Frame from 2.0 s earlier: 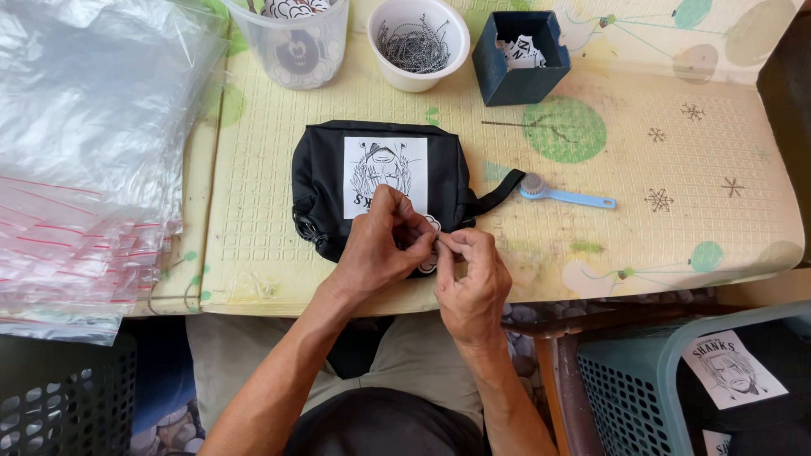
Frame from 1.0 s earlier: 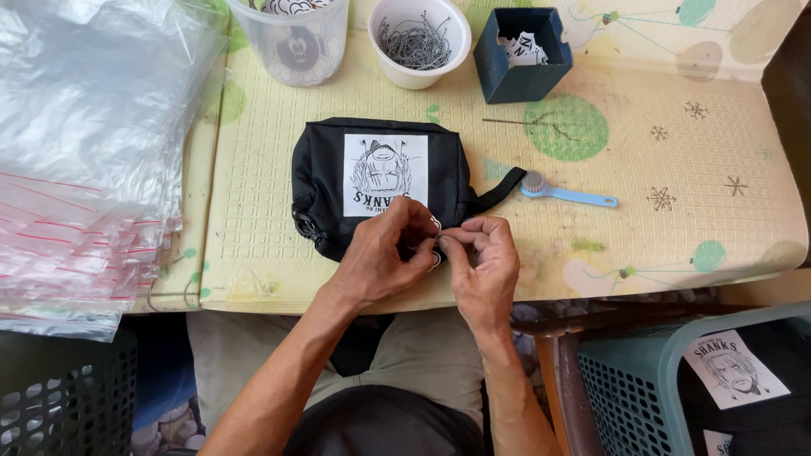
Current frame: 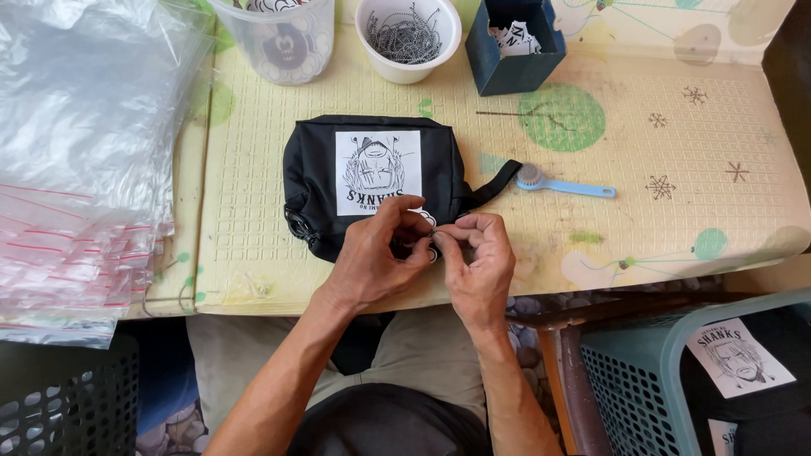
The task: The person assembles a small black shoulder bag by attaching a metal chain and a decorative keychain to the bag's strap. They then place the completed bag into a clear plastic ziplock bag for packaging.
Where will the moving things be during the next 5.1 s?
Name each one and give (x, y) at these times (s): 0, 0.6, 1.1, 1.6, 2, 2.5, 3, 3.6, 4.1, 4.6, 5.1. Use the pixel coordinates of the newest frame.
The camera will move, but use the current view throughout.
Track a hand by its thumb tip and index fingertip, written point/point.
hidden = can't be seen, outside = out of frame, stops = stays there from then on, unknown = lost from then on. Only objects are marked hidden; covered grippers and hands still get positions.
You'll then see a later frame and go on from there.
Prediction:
skull and crossbones keychain tag: (419, 233) (418, 234) (420, 234) (420, 235) (424, 241) (425, 242) (423, 238) (424, 225) (422, 221) (423, 221) (412, 210)
left hand: (426, 244)/(424, 207) (425, 238)/(426, 198) (421, 237)/(425, 205) (432, 240)/(434, 210) (445, 266)/(448, 208) (434, 266)/(448, 227) (437, 274)/(443, 249) (436, 251)/(439, 251) (435, 251)/(446, 248) (430, 253)/(444, 247) (417, 241)/(426, 241)
right hand: (436, 230)/(456, 224) (435, 232)/(453, 226) (442, 233)/(437, 222) (438, 238)/(438, 231) (450, 239)/(451, 239) (460, 243)/(461, 242) (452, 252)/(450, 251) (445, 267)/(440, 269) (455, 260)/(450, 263) (449, 262)/(445, 267) (462, 280)/(457, 291)

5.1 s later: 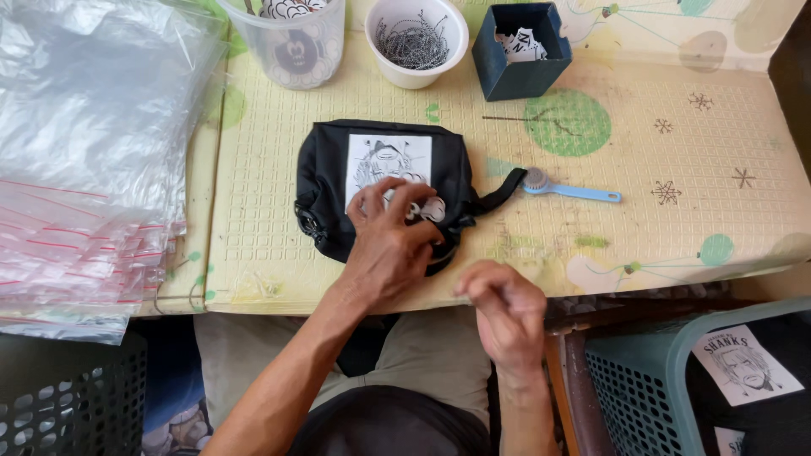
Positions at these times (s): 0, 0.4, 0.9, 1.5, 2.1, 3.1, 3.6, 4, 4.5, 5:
skull and crossbones keychain tag: (419, 213) (421, 215) (421, 214) (422, 205) (420, 207) (416, 211) (416, 211) (416, 211) (416, 211) (397, 230)
small white NAWRI label: hidden hidden hidden hidden hidden (526, 17) (442, 65) (328, 176) (331, 173) (423, 192)
left hand: (424, 243)/(433, 243) (427, 239)/(437, 222) (430, 236)/(432, 224) (428, 242)/(438, 235) (449, 260)/(437, 233) (447, 258)/(438, 229) (450, 264)/(438, 231) (444, 264)/(423, 237) (336, 209)/(322, 193) (332, 211)/(322, 190)
right hand: (469, 281)/(464, 292) (492, 273)/(495, 256) (435, 229)/(428, 230) (439, 241)/(435, 240) (554, 43)/(557, 34) (553, 12)/(552, 15) (490, 67)/(483, 45) (393, 156)/(398, 156) (398, 180)/(397, 164) (398, 222)/(405, 183)

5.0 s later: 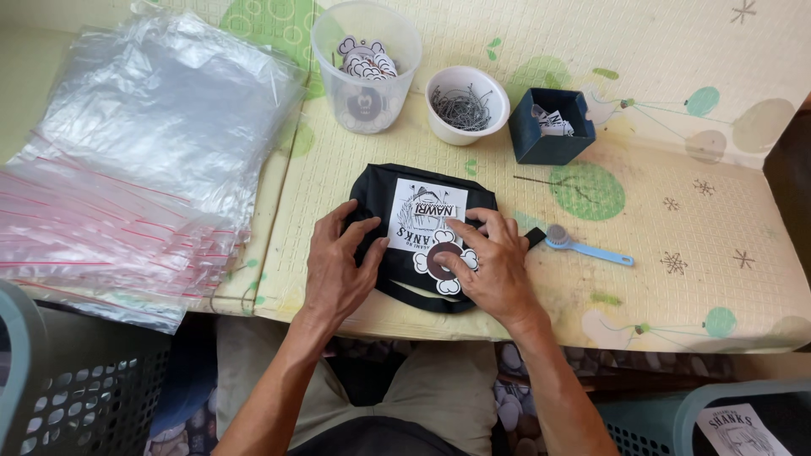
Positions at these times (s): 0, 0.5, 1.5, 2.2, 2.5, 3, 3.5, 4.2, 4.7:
black shoulder bag with white patch: (424, 231) (424, 233) (468, 238) (499, 240) (499, 240) (499, 240) (495, 241) (505, 245) (529, 253)
skull and crossbones keychain tag: (445, 261) (531, 275) (531, 275) (531, 275) (531, 275) (531, 275) (531, 275) (540, 281) (583, 283)
small white NAWRI label: (433, 209) (433, 209) (433, 209) (433, 209) (433, 209) (433, 209) (433, 209) (519, 227) (515, 264)
clear plastic ziplock bag: hidden hidden (300, 163) (331, 273) (328, 273) (326, 267) (339, 237) (331, 215) (356, 209)
small blue brush: (589, 250) (589, 250) (604, 268) (611, 261) stops
left hand: (384, 239)/(377, 220) (355, 224)/(348, 207) (353, 231)/(342, 232) (332, 145)/(322, 153) (319, 146)/(322, 159) (325, 127)/(319, 145) (278, 72)/(269, 58) (380, 234)/(383, 235) (437, 210)/(437, 195)
right hand: (438, 256)/(447, 223) (445, 228)/(454, 206) (536, 243)/(543, 224) (386, 323)/(384, 299) (403, 320)/(392, 304) (407, 316)/(394, 301) (553, 266)/(585, 251) (553, 270)/(575, 269) (595, 267)/(633, 241)

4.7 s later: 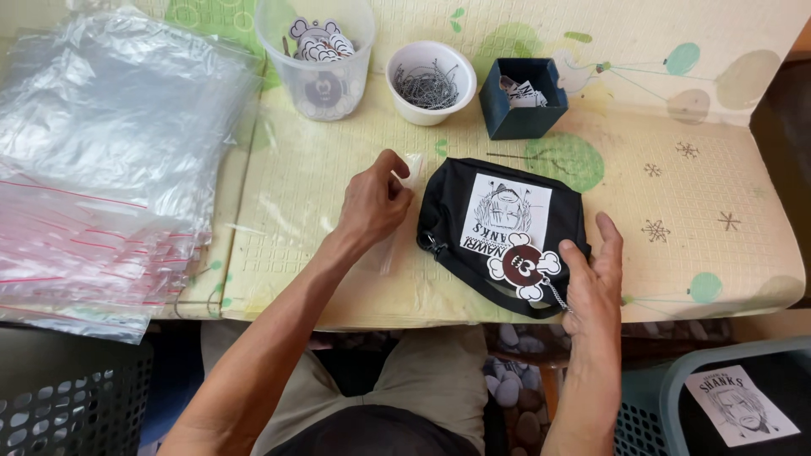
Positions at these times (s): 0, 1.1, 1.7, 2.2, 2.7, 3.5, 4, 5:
black shoulder bag with white patch: (502, 232) (513, 237) (482, 243) (456, 236) (433, 229) (420, 227) (412, 222) (407, 217)
skull and crossbones keychain tag: (523, 265) (546, 273) (516, 272) (480, 271) (455, 265) (435, 281) (433, 272) (420, 268)
small white NAWRI label: (482, 246) (499, 253) (470, 258) (435, 254) (412, 247) (394, 249) stops
clear plastic ziplock bag: (323, 200) (327, 203) (324, 193) (317, 192) (309, 196) (306, 180) stops
left hand: (404, 194)/(404, 179) (410, 187)/(426, 189) (407, 191)/(431, 183) (397, 192)/(419, 183) (388, 185)/(407, 161) (378, 229)/(358, 200) (353, 243)/(353, 241) (355, 260)/(360, 248)
right hand: (566, 243)/(606, 212) (583, 246)/(599, 215) (551, 238)/(566, 204) (520, 238)/(540, 202) (492, 223)/(510, 192) (462, 257)/(483, 205) (431, 278)/(434, 245) (433, 238)/(439, 244)

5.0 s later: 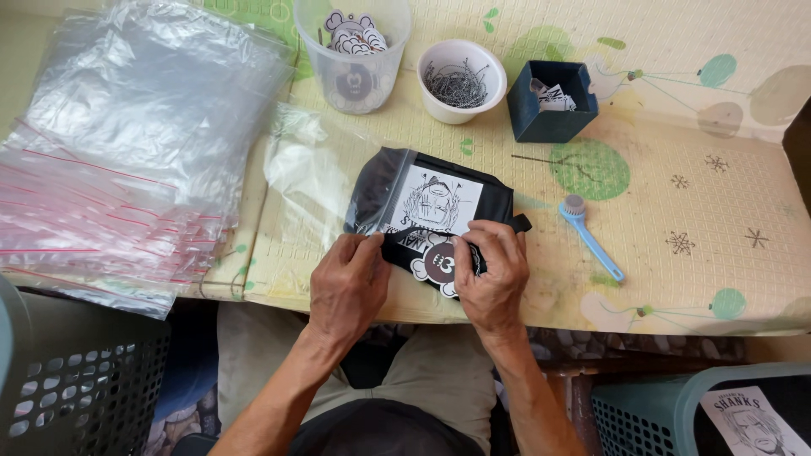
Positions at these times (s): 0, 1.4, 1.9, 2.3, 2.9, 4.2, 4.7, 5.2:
black shoulder bag with white patch: (430, 213) (395, 195) (392, 197) (389, 197) (423, 205) (403, 199) (403, 201) (399, 205)
skull and crossbones keychain tag: (441, 263) (403, 254) (405, 256) (396, 253) (431, 263) (426, 265) (433, 251) (428, 246)
small white NAWRI label: (416, 241) hidden hidden hidden hidden (375, 222) (375, 226) (374, 229)
clear plastic ziplock bag: (333, 175) (326, 164) (323, 160) (328, 159) (366, 161) (353, 183) (345, 187) (344, 190)
left hand: (377, 251)/(382, 240) (408, 171)/(406, 163) (400, 182)/(398, 179) (405, 179)/(403, 178) (456, 192)/(453, 192) (393, 259)/(396, 261) (396, 263)/(399, 266) (400, 268)/(402, 268)
right hand: (456, 234)/(461, 241) (405, 223)/(414, 225) (454, 243)/(480, 216) (446, 237)/(472, 205) (483, 245)/(501, 217) (454, 252)/(484, 211) (417, 265)/(437, 247) (440, 281)/(447, 255)

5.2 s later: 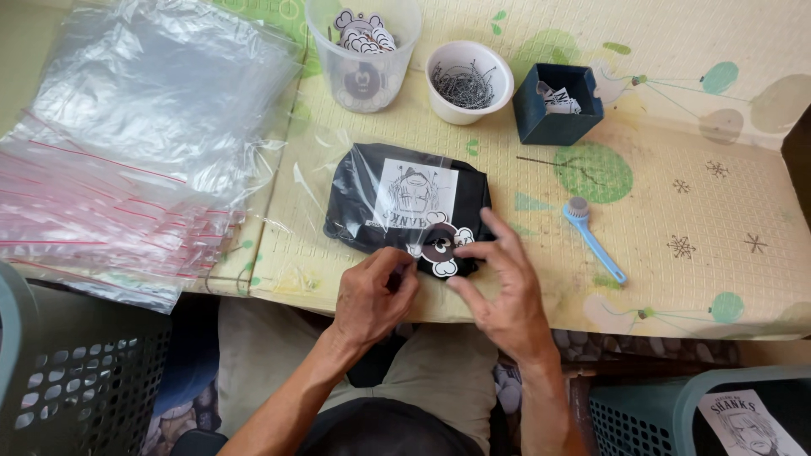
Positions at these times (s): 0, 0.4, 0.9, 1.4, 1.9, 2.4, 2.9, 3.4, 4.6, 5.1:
black shoulder bag with white patch: (409, 203) (401, 205) (399, 210) (396, 204) (396, 189) (396, 184) (392, 178) (364, 181) (391, 201) (391, 195)
skull and crossbones keychain tag: (438, 244) (426, 244) (426, 245) (420, 245) (417, 235) (408, 227) (400, 219) (382, 214) (406, 241) (393, 231)
small white NAWRI label: (384, 227) hidden hidden hidden hidden hidden (372, 206) hidden hidden hidden
clear plastic ziplock bag: (355, 187) (353, 198) (355, 201) (357, 185) (368, 166) (368, 167) (363, 163) (343, 171) (375, 191) (374, 186)
left hand: (409, 265)/(411, 266) (420, 271)/(419, 270) (445, 172)/(428, 167) (441, 173)/(437, 172) (449, 188)/(444, 174) (407, 233)/(405, 227) (406, 242)/(412, 236) (408, 243)/(415, 242) (424, 277)/(435, 271) (414, 273)/(405, 261)
right hand: (449, 279)/(457, 253) (446, 252)/(457, 239) (474, 229)/(488, 208) (463, 233)/(475, 209) (451, 233)/(472, 202) (434, 250)/(436, 232) (425, 234)/(432, 227) (422, 229)/(438, 208) (447, 212)/(465, 187) (469, 205)/(471, 185)

